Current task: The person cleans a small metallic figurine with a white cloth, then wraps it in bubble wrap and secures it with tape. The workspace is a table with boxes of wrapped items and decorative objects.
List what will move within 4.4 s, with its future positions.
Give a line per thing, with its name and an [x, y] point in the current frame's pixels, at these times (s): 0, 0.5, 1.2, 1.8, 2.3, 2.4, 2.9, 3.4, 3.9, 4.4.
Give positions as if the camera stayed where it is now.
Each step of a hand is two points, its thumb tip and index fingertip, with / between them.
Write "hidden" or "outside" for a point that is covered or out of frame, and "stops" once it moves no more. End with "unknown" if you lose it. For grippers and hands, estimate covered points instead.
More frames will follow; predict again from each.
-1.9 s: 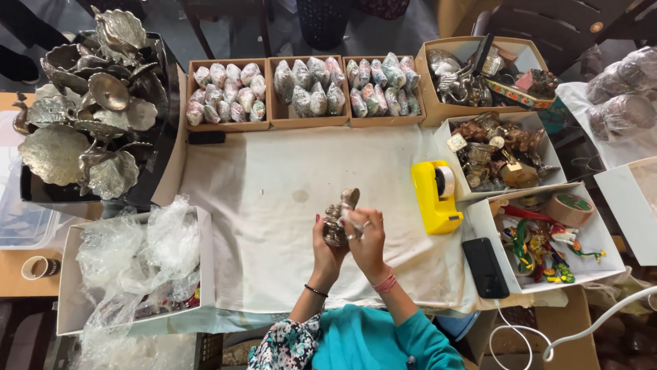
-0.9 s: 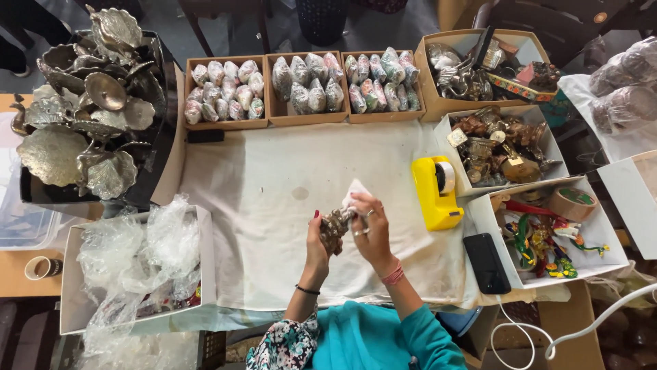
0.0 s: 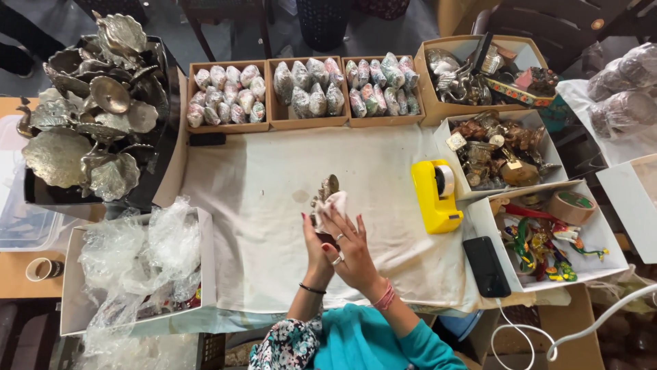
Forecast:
small metallic figurine: [324, 203] [318, 208] [349, 207] [331, 209] [341, 221] [339, 221] [327, 215] [320, 220] [326, 226] [329, 229]
small white cloth: [334, 207] [340, 218] [367, 222] [345, 227] [358, 207] [355, 207] [340, 196] [332, 230] [338, 220] [341, 212]
left hand: [305, 216]/[330, 203] [295, 216]/[322, 205] [335, 219]/[332, 212] [316, 220]/[317, 215] [334, 224]/[328, 217] [327, 223]/[324, 216] [317, 221]/[316, 218] [300, 219]/[331, 221] [307, 223]/[330, 232] [326, 226]/[342, 241]
right hand: [327, 240]/[329, 211] [329, 233]/[335, 215] [350, 216]/[343, 216] [353, 218]/[354, 201] [369, 202]/[362, 189] [363, 206]/[358, 193] [337, 224]/[331, 203] [341, 235]/[336, 226] [341, 225]/[340, 218] [348, 217]/[342, 211]

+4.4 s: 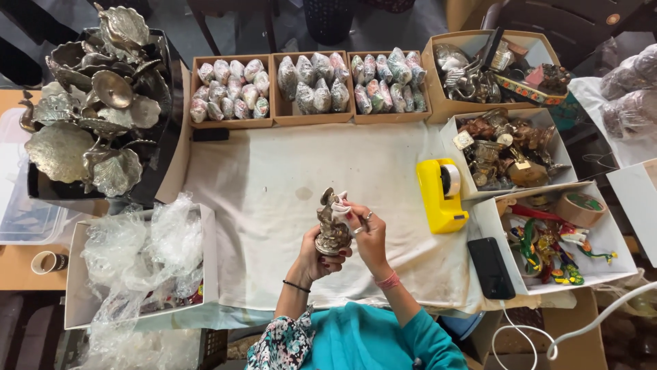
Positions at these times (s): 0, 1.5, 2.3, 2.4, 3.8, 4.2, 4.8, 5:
small metallic figurine: [331, 225] [342, 199] [345, 188] [332, 192] stops
small white cloth: [343, 208] [411, 204] stops
clear bubble wrap sheet: hidden hidden hidden hidden [205, 259] [222, 258] [233, 277] [224, 291]
crumpled bunch of bubble wrap: [145, 253] [145, 253] [145, 253] [145, 253] [118, 254] [118, 260] [131, 261] [125, 262]
left hand: [328, 221]/[343, 237] [331, 181]/[352, 198] [266, 267]/[262, 262] [243, 259]/[237, 256] [241, 260]/[216, 246] [185, 260]/[160, 237] [184, 248]/[171, 251] [171, 244]/[162, 247]
right hand: [350, 214]/[344, 207] [349, 191]/[370, 161] [329, 194]/[359, 173] [334, 196]/[365, 174] [249, 233]/[242, 233] [274, 226]/[267, 223] [290, 274]/[275, 271] [286, 298]/[270, 293]

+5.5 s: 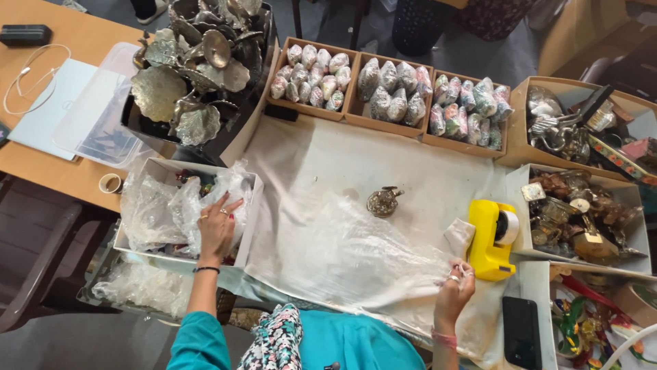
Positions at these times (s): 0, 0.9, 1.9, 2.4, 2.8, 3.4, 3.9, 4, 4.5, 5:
small metallic figurine: [383, 201] [383, 201] [383, 201] [383, 201] [383, 201] [400, 210] [392, 230] [386, 231] [372, 231] [374, 233]
clear bubble wrap sheet: [368, 252] [364, 228] [365, 241] [356, 239] [354, 234] [352, 241] [370, 232] [367, 232] [361, 238] [361, 238]
left hand: [232, 220]/[242, 204] [281, 223]/[265, 213] [307, 240]/[291, 234] [388, 281]/[392, 240] [390, 283]/[393, 236] [401, 272]/[392, 230] [381, 260]/[366, 229] [373, 265]/[360, 234] [364, 268]/[356, 239] [367, 268]/[355, 239]
right hand: [458, 267]/[452, 263] [420, 271]/[427, 258] [429, 250]/[436, 251] [426, 250]/[437, 247] [408, 218]/[425, 199] [394, 217]/[412, 201] [391, 244]/[404, 229] [387, 246]/[398, 230] [360, 255]/[376, 233] [368, 258]/[384, 234]

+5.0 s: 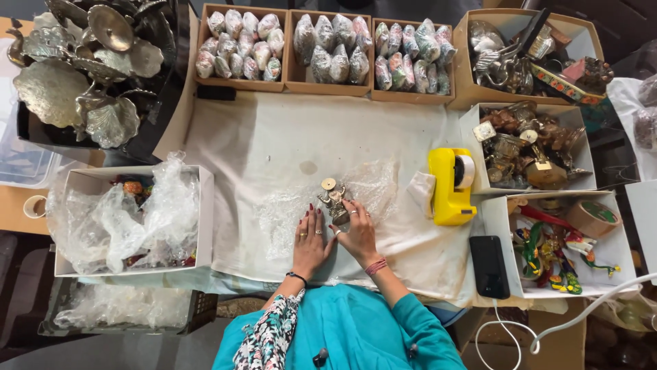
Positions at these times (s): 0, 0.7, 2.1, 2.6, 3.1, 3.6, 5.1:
clear bubble wrap sheet: [323, 209] [323, 209] [322, 211] [348, 203] [360, 187] [357, 187] [363, 191]
left hand: [334, 237]/[317, 211] [255, 229]/[228, 215] [284, 231]/[279, 230] [310, 218]/[301, 204] [367, 196]/[348, 180] [377, 188]/[368, 177] [360, 209]/[364, 203]
right hand: [333, 227]/[345, 200] [332, 228]/[345, 201] [337, 231]/[347, 205] [349, 225]/[365, 202] [385, 215]/[380, 203] [382, 209]/[378, 205] [395, 204]/[411, 200]

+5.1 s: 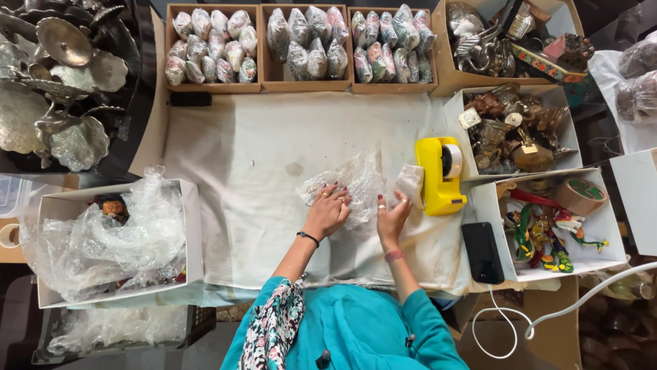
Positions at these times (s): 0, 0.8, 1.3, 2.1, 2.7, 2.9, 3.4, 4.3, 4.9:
small metallic figurine: [326, 195] [327, 196] [322, 197] [317, 203] [320, 201] [325, 201] [320, 199] [321, 204] [319, 209]
clear bubble wrap sheet: [347, 186] [348, 187] [349, 187] [348, 191] [347, 189] [346, 187] [336, 190] [318, 201] [317, 207]
left hand: [344, 206]/[348, 200] [344, 208]/[349, 202] [340, 210]/[344, 204] [344, 221]/[335, 213] [344, 202]/[336, 193] [342, 207]/[338, 202] [342, 213]/[339, 206] [310, 198]/[302, 196] [297, 197]/[298, 197]
right hand: [380, 198]/[395, 192] [380, 190]/[385, 189] [381, 190]/[385, 191] [380, 191]/[383, 191] [375, 187]/[378, 182] [369, 183]/[369, 176] [369, 182]/[363, 169] [317, 236]/[306, 215] [334, 238]/[332, 229]

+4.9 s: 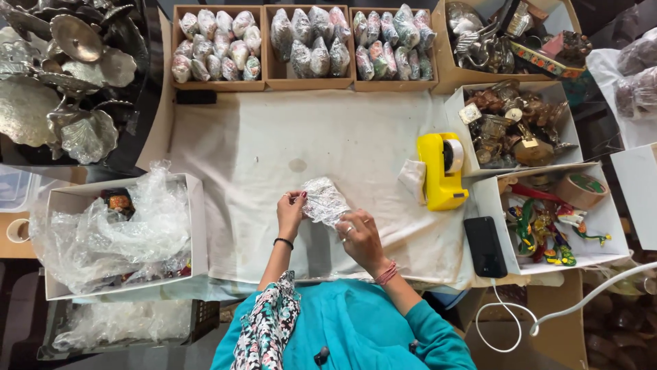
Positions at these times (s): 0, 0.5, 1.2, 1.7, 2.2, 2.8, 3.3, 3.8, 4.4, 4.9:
small metallic figurine: [325, 203] [328, 203] [327, 204] [332, 205] [325, 205] [335, 215] [325, 212] [339, 219] stops
clear bubble wrap sheet: [323, 201] [323, 202] [324, 205] [329, 203] [325, 203] [336, 214] [327, 212] [339, 219] [339, 225] [334, 224]
left hand: [303, 193]/[304, 194] [289, 192]/[287, 193] [322, 213]/[320, 224] [326, 214]/[320, 217] [346, 216]/[344, 211] [347, 231]/[321, 213] [345, 226]/[320, 215] [351, 232]/[329, 215] [337, 214]/[338, 207] [320, 203]/[325, 199]
right hand: [341, 231]/[340, 222] [339, 239]/[335, 235] [334, 232]/[335, 215] [332, 222]/[339, 201] [354, 218]/[342, 206] [358, 213]/[355, 211] [369, 210]/[365, 198] [345, 220]/[342, 210] [341, 220]/[339, 214] [348, 210]/[343, 207]

